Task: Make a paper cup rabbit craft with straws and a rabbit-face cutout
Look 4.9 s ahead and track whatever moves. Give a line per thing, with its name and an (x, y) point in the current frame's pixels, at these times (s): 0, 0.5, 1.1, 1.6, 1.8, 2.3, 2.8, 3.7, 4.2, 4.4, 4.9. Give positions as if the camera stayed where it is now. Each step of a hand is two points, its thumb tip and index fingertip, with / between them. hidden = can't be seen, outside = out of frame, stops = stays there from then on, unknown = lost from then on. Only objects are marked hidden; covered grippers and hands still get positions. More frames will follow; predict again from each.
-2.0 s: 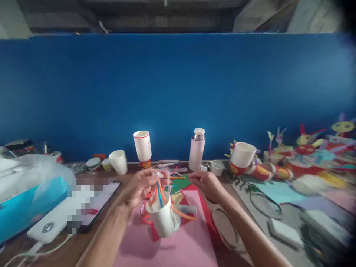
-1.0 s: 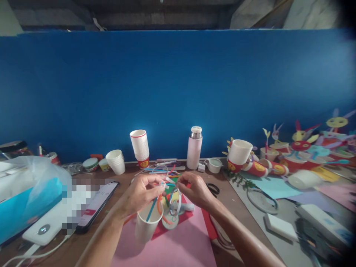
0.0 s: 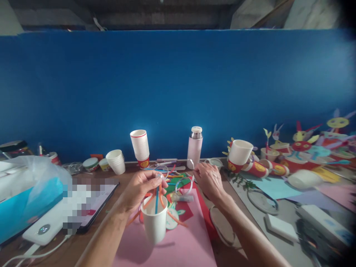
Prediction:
white paper cup with orange and blue straws: (155, 220) (155, 219) (159, 223) (163, 238) (164, 240) (163, 243) (164, 243) (163, 243) (165, 242) (166, 242) (165, 226)
left hand: (162, 179)/(165, 184) (162, 180)/(165, 183) (165, 179)/(167, 184) (173, 188)/(179, 192) (175, 191)/(181, 192) (177, 194)/(179, 198) (179, 196)/(183, 199) (179, 204)/(189, 201) (182, 197)/(190, 198) (181, 199)/(190, 199) (176, 184)/(180, 181)
right hand: (197, 170)/(197, 174) (194, 170)/(200, 176) (202, 163)/(200, 163) (182, 188)/(174, 185) (181, 190)/(175, 189) (185, 187)/(181, 189) (183, 194)/(179, 194) (182, 192)/(180, 192) (181, 190)/(180, 188) (179, 188)/(179, 187) (184, 178)/(183, 181)

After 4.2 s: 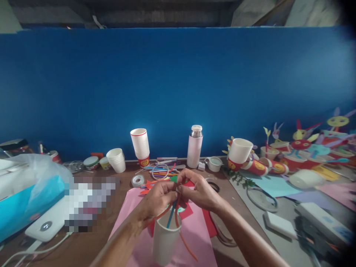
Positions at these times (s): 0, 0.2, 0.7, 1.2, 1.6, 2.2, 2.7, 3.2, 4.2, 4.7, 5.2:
white paper cup with orange and blue straws: (166, 238) (166, 238) (165, 223) (168, 224) (167, 224) (166, 218) (166, 214) (170, 215) (172, 206) (174, 204) (176, 210)
left hand: (182, 195)/(190, 195) (182, 196)/(190, 196) (176, 181)/(181, 179) (179, 181)/(180, 173) (177, 180)/(176, 177) (176, 181)/(175, 179) (178, 183)/(177, 180) (178, 183)/(178, 179) (172, 177)/(175, 176) stops
right hand: (181, 188)/(180, 185) (180, 185)/(179, 185) (184, 175)/(183, 179) (181, 180)/(180, 188) (181, 180)/(180, 186) (180, 179)/(179, 186) (179, 180)/(178, 186) (181, 181)/(174, 182) (172, 186)/(169, 185) (174, 183)/(171, 189) (174, 184)/(173, 194)

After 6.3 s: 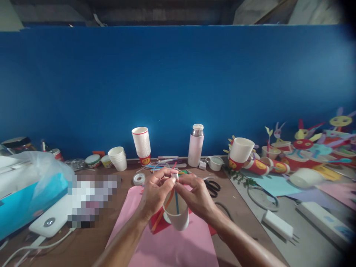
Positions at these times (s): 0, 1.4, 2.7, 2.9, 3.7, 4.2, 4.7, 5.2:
white paper cup with orange and blue straws: (177, 211) (180, 215) (187, 214) (184, 212) (184, 212) (183, 214) (183, 212) (191, 214)
left hand: (174, 179)/(178, 174) (175, 175)/(178, 172) (177, 177)/(179, 174) (175, 175)/(176, 172) (175, 175)/(176, 174) (175, 175)/(176, 177) (177, 177)/(181, 173) (179, 179)/(186, 175)
right hand: (176, 182)/(174, 193) (176, 181)/(172, 190) (179, 179)/(175, 184) (179, 179)/(172, 180) (177, 184)/(180, 196) (177, 185)/(180, 196) (183, 177)/(178, 179) (185, 179)/(182, 182)

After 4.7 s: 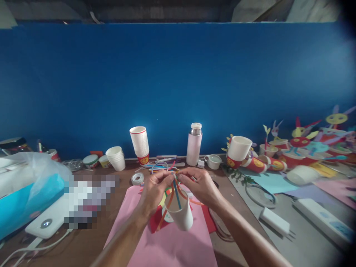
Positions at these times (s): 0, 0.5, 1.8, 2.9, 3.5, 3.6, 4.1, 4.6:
white paper cup with orange and blue straws: (181, 211) (189, 213) (194, 218) (187, 211) (184, 211) (184, 211) (186, 205) (187, 211)

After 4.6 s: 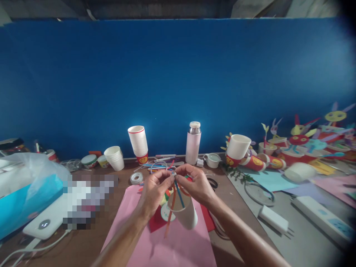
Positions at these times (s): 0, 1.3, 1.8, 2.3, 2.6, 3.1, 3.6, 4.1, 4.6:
white paper cup with orange and blue straws: (185, 210) (179, 212) (174, 208) (176, 214) (175, 213) (175, 212) (176, 215) (172, 208) (172, 203)
left hand: (175, 178)/(175, 177) (176, 175)/(174, 174) (170, 173)/(170, 173) (170, 173)/(169, 175) (170, 173)/(170, 175) (168, 172)/(170, 174) (168, 173)/(170, 174) (166, 170)/(166, 170) (162, 167)/(161, 169)
right hand: (178, 177)/(175, 175) (177, 176)/(174, 179) (176, 175)/(172, 180) (173, 188)/(169, 191) (172, 187)/(170, 191) (171, 187)/(169, 190) (170, 187)/(171, 191) (175, 178)/(167, 172) (166, 211)/(164, 172)

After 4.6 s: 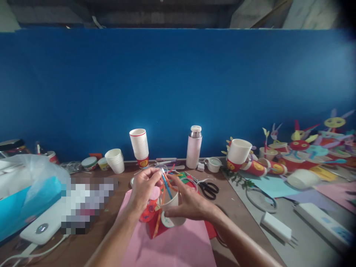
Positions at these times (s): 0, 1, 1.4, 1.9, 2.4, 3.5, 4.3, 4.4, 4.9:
white paper cup with orange and blue straws: (173, 208) (171, 213) (173, 218) (176, 220) (176, 220) (167, 220) (167, 220) (166, 221) (167, 225)
left hand: (164, 171)/(163, 172) (169, 175)/(169, 178) (174, 180)/(175, 180) (174, 180)/(177, 175) (178, 186)/(179, 191) (174, 183)/(176, 176) (175, 182)/(177, 174) stops
right hand: (167, 217)/(165, 176) (180, 177)/(175, 180) (176, 182)/(176, 186) (179, 181)/(179, 186) stops

